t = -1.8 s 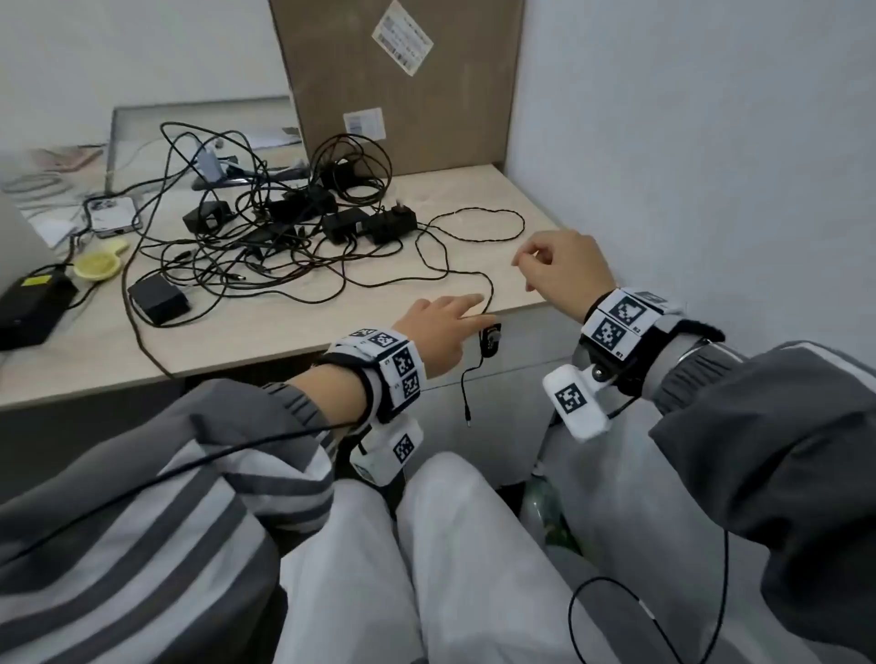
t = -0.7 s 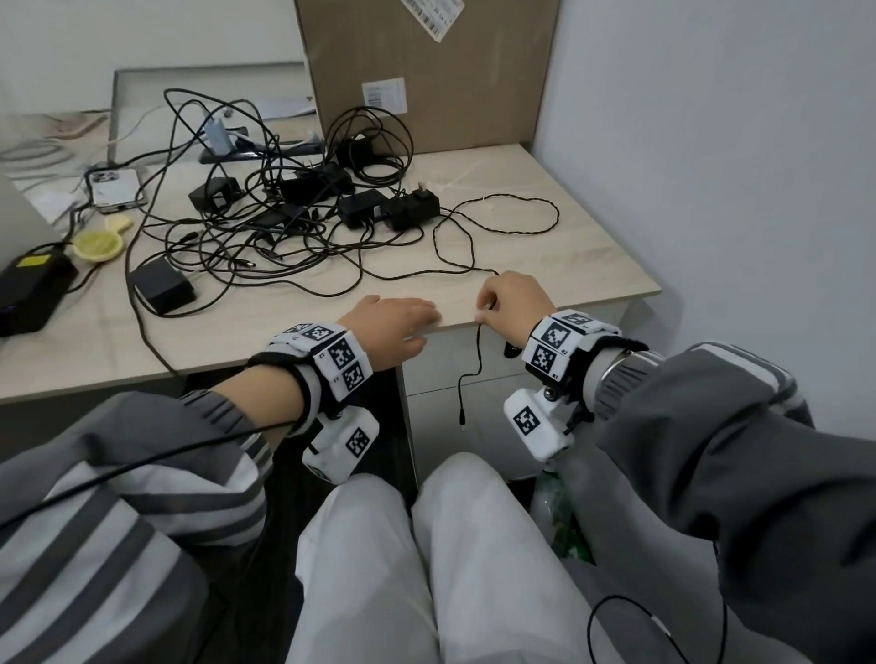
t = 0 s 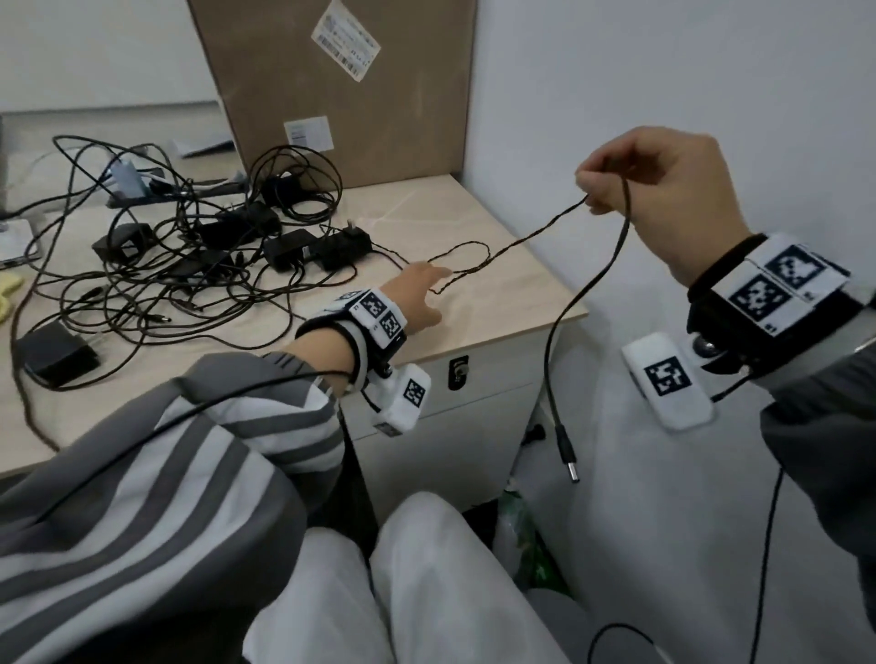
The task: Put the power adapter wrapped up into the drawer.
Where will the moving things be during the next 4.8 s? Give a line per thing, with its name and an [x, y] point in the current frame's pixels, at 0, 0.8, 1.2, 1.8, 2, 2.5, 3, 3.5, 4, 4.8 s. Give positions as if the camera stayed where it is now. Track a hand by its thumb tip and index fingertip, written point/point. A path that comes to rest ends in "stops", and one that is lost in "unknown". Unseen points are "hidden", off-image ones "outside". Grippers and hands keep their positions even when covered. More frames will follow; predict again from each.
black power adapter with twisted cord: [341, 248] [341, 248] [341, 248] [341, 248] [341, 248] [341, 248] [341, 248] [341, 248] [341, 248] [351, 213]
left hand: [435, 312]/[445, 274] [420, 186]/[428, 185] [351, 219]/[349, 238] [334, 156]/[329, 126] [341, 107]/[338, 88] [326, 50]/[339, 68] [357, 54]/[350, 75] [416, 82]/[416, 103] [350, 197]/[343, 171] [338, 177]/[339, 182]
right hand: [582, 180]/[583, 174] [418, 265]/[417, 217] [417, 235]/[419, 208] [408, 65]/[406, 76] outside outside/[462, 9] [472, 117]/[469, 66] [373, 156]/[380, 129] [409, 72]/[408, 95] [503, 137]/[511, 156]

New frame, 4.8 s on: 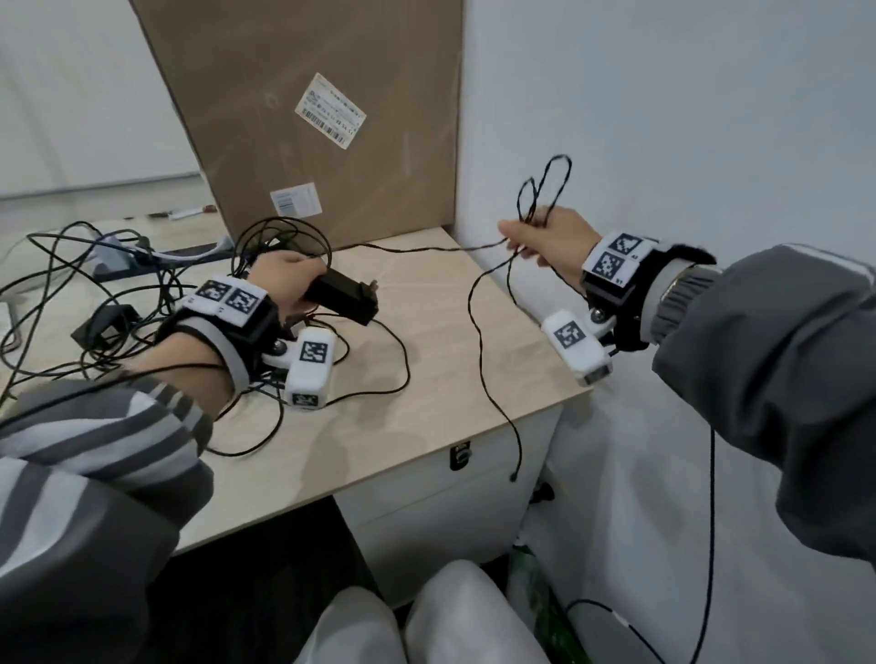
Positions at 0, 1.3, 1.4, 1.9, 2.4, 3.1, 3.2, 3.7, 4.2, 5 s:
black power adapter with twisted cord: [342, 294] [465, 203] [451, 204] [423, 242] [430, 231] [389, 242] [394, 241] [439, 382] [384, 273] [400, 351]
left hand: [327, 264]/[328, 271] [471, 171]/[480, 194] [477, 190]/[483, 214] [423, 196]/[448, 239] [438, 234]/[436, 239] [395, 242]/[380, 244] [400, 248]/[397, 246] [458, 387]/[431, 393] [397, 281]/[396, 290] [413, 367]/[386, 381]
right hand: [497, 223]/[506, 238] [444, 220]/[444, 233] [437, 220]/[436, 242] [471, 236]/[455, 259] [463, 299]/[473, 326] [441, 283]/[437, 316] [444, 286]/[445, 324] [450, 343]/[459, 351] [421, 301]/[409, 320] [405, 317]/[394, 309]

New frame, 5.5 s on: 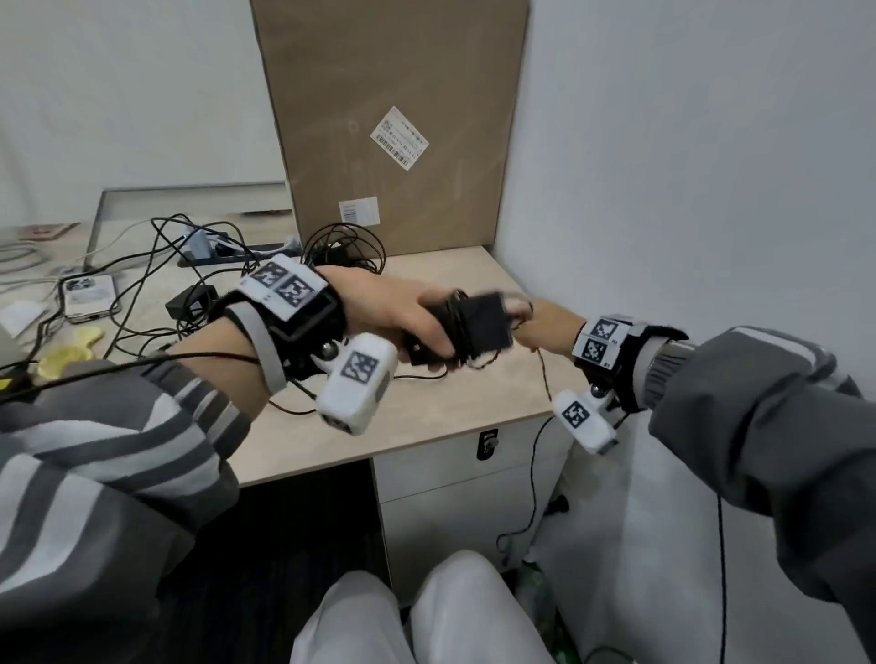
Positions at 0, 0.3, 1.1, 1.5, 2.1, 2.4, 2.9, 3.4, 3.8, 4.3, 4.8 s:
black power adapter with twisted cord: [464, 327] [458, 354] [443, 386] [413, 250] [407, 278] [420, 306] [453, 380] [440, 320] [455, 373] [441, 323] [434, 339]
left hand: [455, 362]/[469, 353] [457, 370]/[429, 370] [430, 401]/[412, 387] [424, 274]/[427, 267] [424, 299]/[413, 300] [422, 329]/[427, 314] [440, 394]/[420, 368] [444, 355]/[453, 332] [449, 396]/[443, 382] [460, 329]/[464, 326] [438, 294]/[451, 335]
right hand: [491, 329]/[503, 343] [460, 301]/[473, 318] [452, 308]/[490, 311] [470, 326]/[463, 352] [455, 321]/[453, 345] [489, 325]/[510, 352] [466, 307]/[495, 317] [462, 355]/[478, 373] [446, 344]/[444, 351] [437, 297]/[429, 289] [443, 316]/[427, 298]

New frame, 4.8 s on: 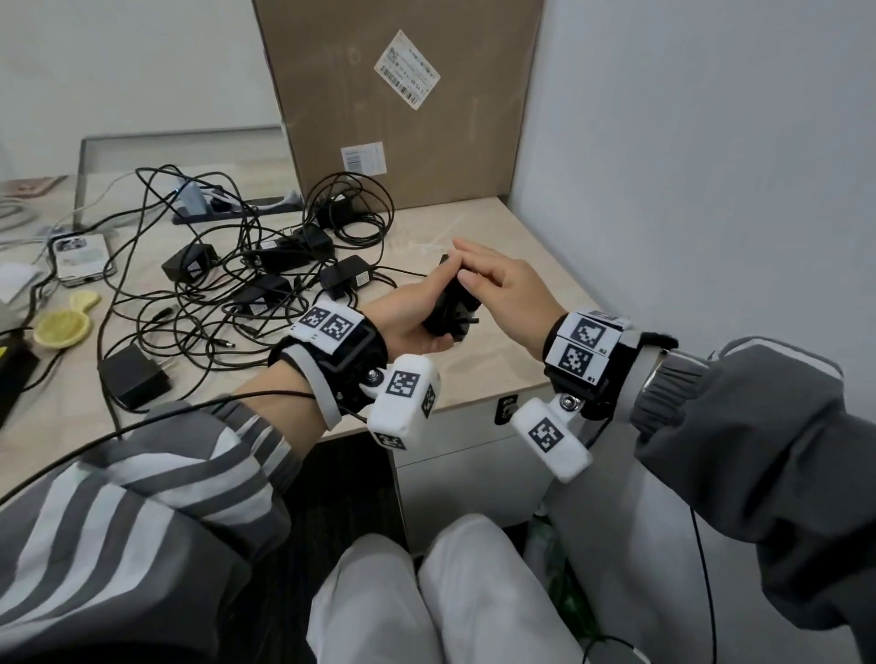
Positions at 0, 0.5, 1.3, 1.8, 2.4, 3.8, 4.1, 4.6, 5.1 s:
black power adapter with twisted cord: [453, 301] [439, 343] [391, 435] [377, 442] [374, 446] [542, 546] [532, 509] [562, 463] [580, 429]
white drawer with black lock: [479, 422] [479, 422] [479, 422] [479, 426] [480, 427] outside stops
left hand: [458, 251]/[472, 297] [445, 304]/[451, 339] [395, 388]/[407, 417] [382, 398]/[393, 421] [377, 403]/[387, 425] [546, 493]/[548, 510] [555, 475]/[545, 487] [572, 435]/[568, 465] [582, 390]/[570, 417]
right hand: [464, 276]/[444, 255] [539, 377]/[534, 388] [511, 408]/[531, 421] [512, 408]/[530, 425] [507, 414]/[516, 430] [633, 615]/[639, 632] [567, 522]/[554, 488] [601, 458]/[578, 444] [627, 404]/[617, 406]

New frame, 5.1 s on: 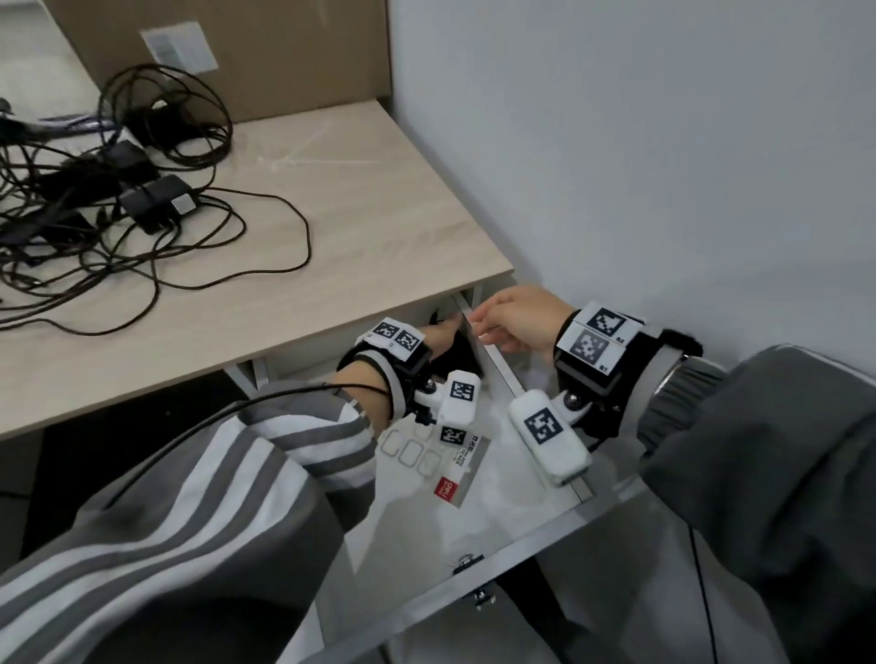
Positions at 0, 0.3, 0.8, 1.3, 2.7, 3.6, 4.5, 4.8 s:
black power adapter with white label: [159, 203] [159, 203] [159, 203] [151, 202] [273, 94] [332, 70] [315, 88] [345, 179]
left hand: [456, 311]/[453, 342] [423, 314]/[412, 336] [245, 270]/[261, 276] [62, 216]/[74, 201] [192, 20]/[204, 72] [294, 148]/[320, 167] [301, 168]/[324, 179] [262, 115]/[265, 129]
right hand: [486, 318]/[471, 322] [482, 311]/[470, 315] [301, 222]/[283, 232] [159, 206]/[158, 183] [238, 75]/[267, 82] [313, 84]/[356, 71] [301, 91]/[321, 71] [338, 187]/[344, 164]

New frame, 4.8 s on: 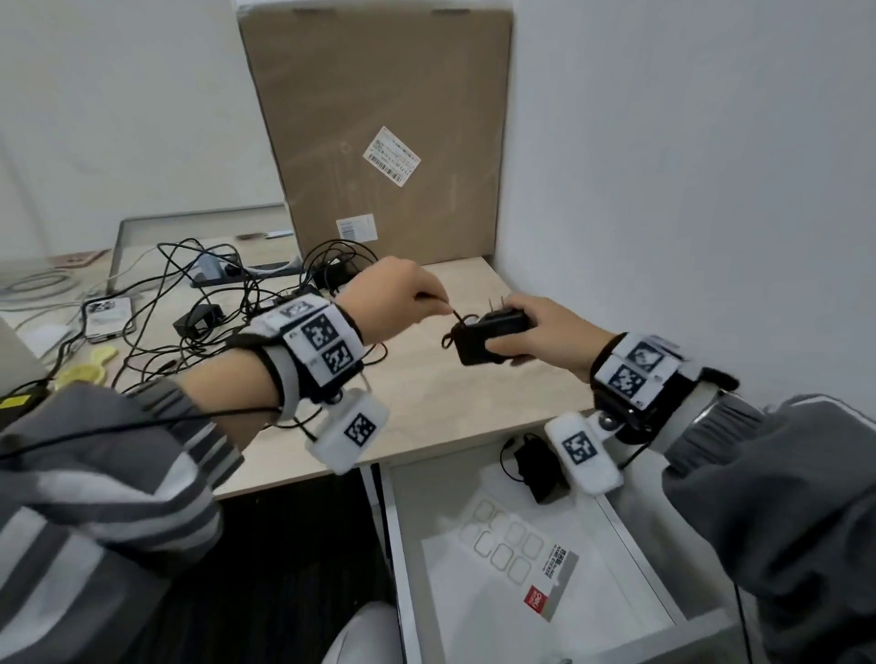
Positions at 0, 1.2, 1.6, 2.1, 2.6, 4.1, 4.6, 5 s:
black power adapter with white label: [490, 337] [498, 279] [476, 343] [510, 296] [536, 276] [519, 478] [507, 506] [508, 492]
left hand: [450, 301]/[446, 307] [464, 328]/[471, 333] [456, 301]/[452, 305] [482, 324]/[485, 331] [500, 302]/[509, 321] [511, 436]/[479, 442] [513, 480]/[501, 491] [522, 475]/[502, 491]
right hand: [488, 344]/[491, 327] [491, 282]/[507, 272] [469, 348]/[470, 332] [505, 304]/[519, 287] [537, 283]/[532, 270] [511, 459]/[502, 462] [509, 521]/[520, 530] [564, 457]/[563, 458]

